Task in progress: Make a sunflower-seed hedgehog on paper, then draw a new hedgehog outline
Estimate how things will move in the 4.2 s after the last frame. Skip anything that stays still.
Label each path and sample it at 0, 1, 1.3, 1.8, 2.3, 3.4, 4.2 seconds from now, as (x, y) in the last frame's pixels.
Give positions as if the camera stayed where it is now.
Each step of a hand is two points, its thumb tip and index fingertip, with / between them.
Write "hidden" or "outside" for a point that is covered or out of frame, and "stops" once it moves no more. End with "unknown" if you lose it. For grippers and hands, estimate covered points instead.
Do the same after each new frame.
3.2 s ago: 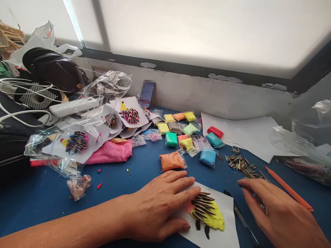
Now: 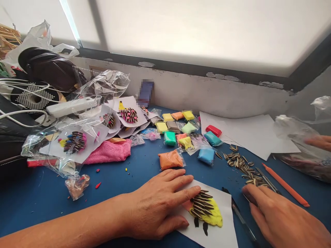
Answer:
striped sunflower seed: hidden hidden hidden hidden (240, 181) (221, 202) (222, 195)
right hand: (252, 200)/(244, 200) (262, 188)/(267, 202) (263, 181)/(264, 197) (263, 180)/(256, 188) (251, 181)/(246, 186) (225, 197)/(223, 205) (223, 195)/(219, 195)

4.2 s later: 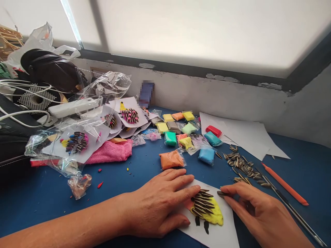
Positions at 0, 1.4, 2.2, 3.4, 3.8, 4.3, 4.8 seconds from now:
striped sunflower seed: (222, 194) (209, 193) (209, 194) (212, 195) stops
right hand: (223, 194)/(219, 194) (215, 198)/(211, 199) (217, 197)/(211, 202) (240, 185)/(231, 183) (239, 181)/(234, 180) (239, 184)/(237, 189) (232, 184)/(231, 188)

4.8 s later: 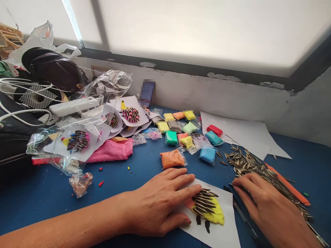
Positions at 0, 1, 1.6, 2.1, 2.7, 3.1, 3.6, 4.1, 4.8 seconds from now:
striped sunflower seed: (232, 187) (215, 197) (213, 197) (212, 197) (216, 199) stops
right hand: (234, 183)/(232, 188) (223, 202)/(220, 204) (219, 201)/(212, 200) (218, 202)/(214, 206) (250, 190)/(246, 195) (241, 186)/(237, 187) (240, 181)/(237, 185) (238, 184)/(236, 187) (238, 185)/(234, 186)

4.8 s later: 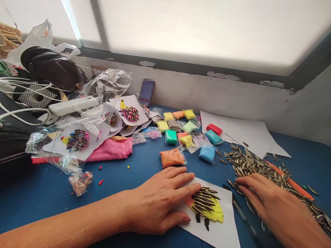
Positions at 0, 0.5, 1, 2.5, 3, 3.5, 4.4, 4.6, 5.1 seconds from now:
striped sunflower seed: hidden (240, 184) hidden (215, 201) (215, 201) (215, 201) hidden hidden hidden
striped sunflower seed: hidden hidden hidden hidden hidden (240, 186) (216, 203) (214, 203) (212, 203)

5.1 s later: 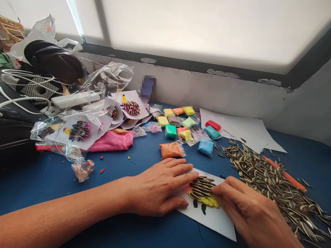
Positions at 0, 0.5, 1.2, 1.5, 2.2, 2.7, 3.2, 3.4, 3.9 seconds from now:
striped sunflower seed: hidden hidden hidden (242, 178) (219, 186) (216, 195) (214, 196) stops
right hand: (215, 193)/(215, 203) (231, 184)/(227, 184) (237, 179)/(236, 185) (243, 178)/(242, 184) (225, 189)/(215, 187) (223, 199)/(220, 200) (222, 197)/(219, 197) (220, 197)/(217, 198) (222, 198)/(216, 200)

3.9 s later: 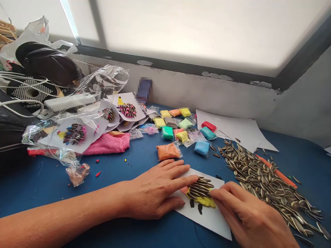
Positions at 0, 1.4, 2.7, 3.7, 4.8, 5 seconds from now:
striped sunflower seed: hidden hidden (231, 185) (230, 184) (215, 187) (213, 187)
right hand: (218, 197)/(212, 199) (243, 178)/(240, 178) (241, 186)/(233, 185) (235, 182)/(230, 184) (220, 191)/(216, 191) (218, 190)/(215, 193)

